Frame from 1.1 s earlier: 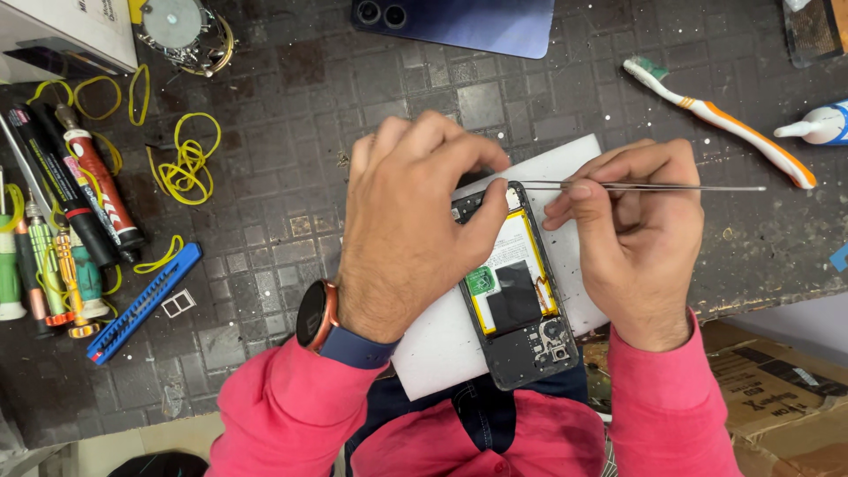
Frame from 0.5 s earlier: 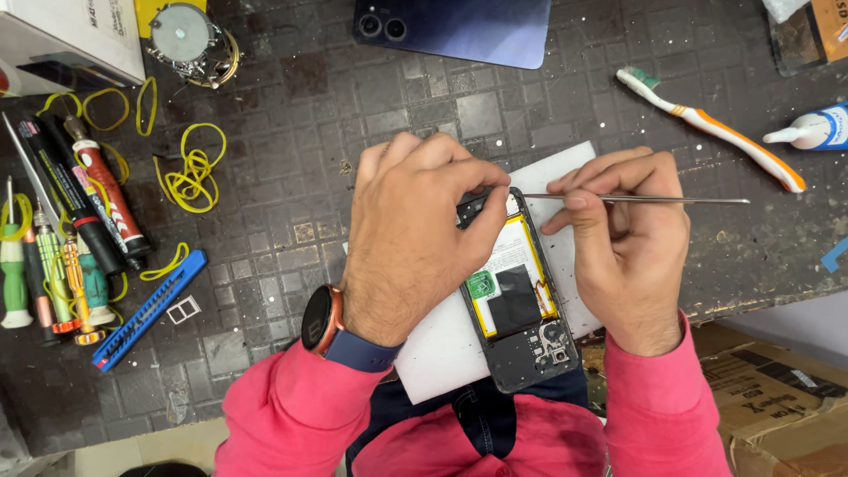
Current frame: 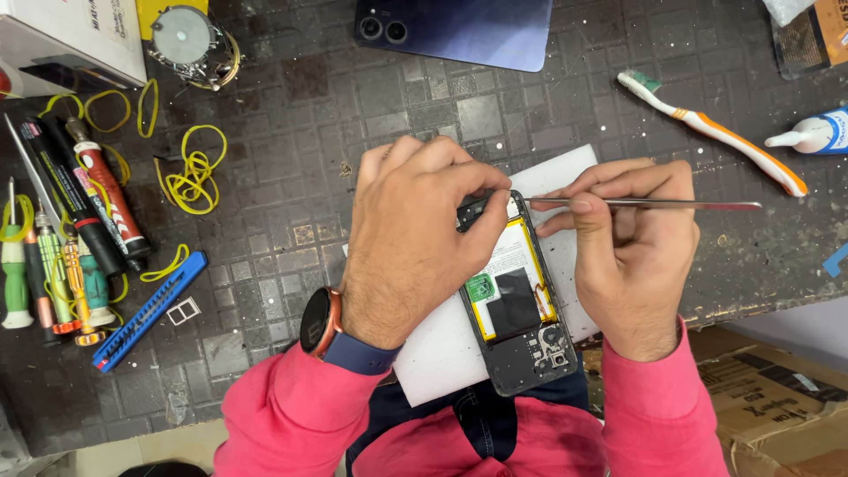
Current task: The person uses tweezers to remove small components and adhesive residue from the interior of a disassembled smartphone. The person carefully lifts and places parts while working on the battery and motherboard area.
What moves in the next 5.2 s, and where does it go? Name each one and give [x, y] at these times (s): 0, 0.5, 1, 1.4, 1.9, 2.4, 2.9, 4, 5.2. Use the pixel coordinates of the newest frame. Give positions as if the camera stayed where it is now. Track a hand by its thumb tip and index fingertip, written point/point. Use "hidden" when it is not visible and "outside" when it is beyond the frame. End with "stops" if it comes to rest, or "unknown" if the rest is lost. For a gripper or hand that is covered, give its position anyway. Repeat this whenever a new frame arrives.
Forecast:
metal tweezers: [639, 203] [628, 212] [623, 198] [636, 189] [664, 169] [704, 169] [724, 178] [790, 219] [694, 294]
disassembled smartphone: [513, 294] [510, 293] [513, 295] [511, 297] [502, 297] [511, 307] [521, 319] [507, 268] [501, 265]
left hand: [503, 196]/[500, 188] [501, 201]/[500, 187] [500, 198]/[502, 185] [501, 199]/[502, 189] [496, 209]/[519, 191] [471, 311]/[517, 276] [503, 335]/[529, 289] [517, 281]/[496, 220] [513, 280]/[488, 218]
right hand: [578, 187]/[605, 193] [565, 190]/[597, 196] [559, 185]/[583, 191] [570, 179]/[598, 183] [605, 161]/[625, 161] [659, 147]/[661, 162] [683, 156]/[687, 162] [769, 208]/[770, 203] [643, 276]/[659, 280]

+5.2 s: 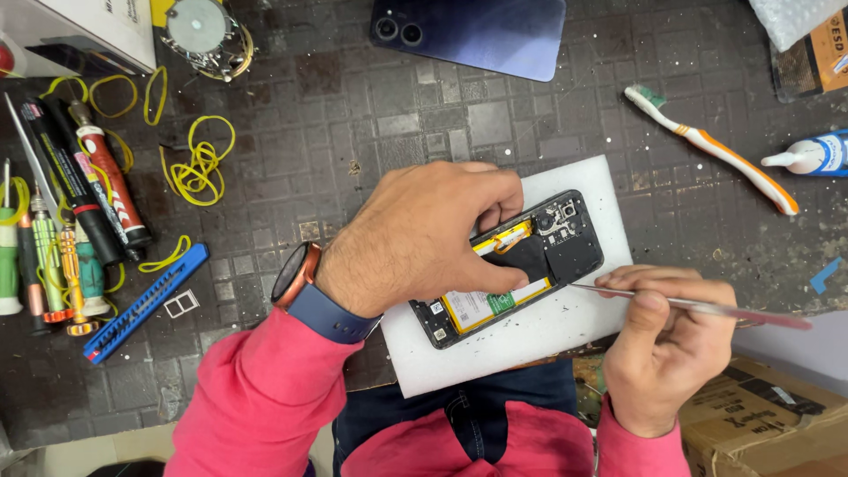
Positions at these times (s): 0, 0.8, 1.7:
metal tweezers: [689, 305] [683, 294] [669, 302]
right hand: [641, 286]/[656, 290] [628, 277]/[639, 284] [608, 289]/[626, 290]

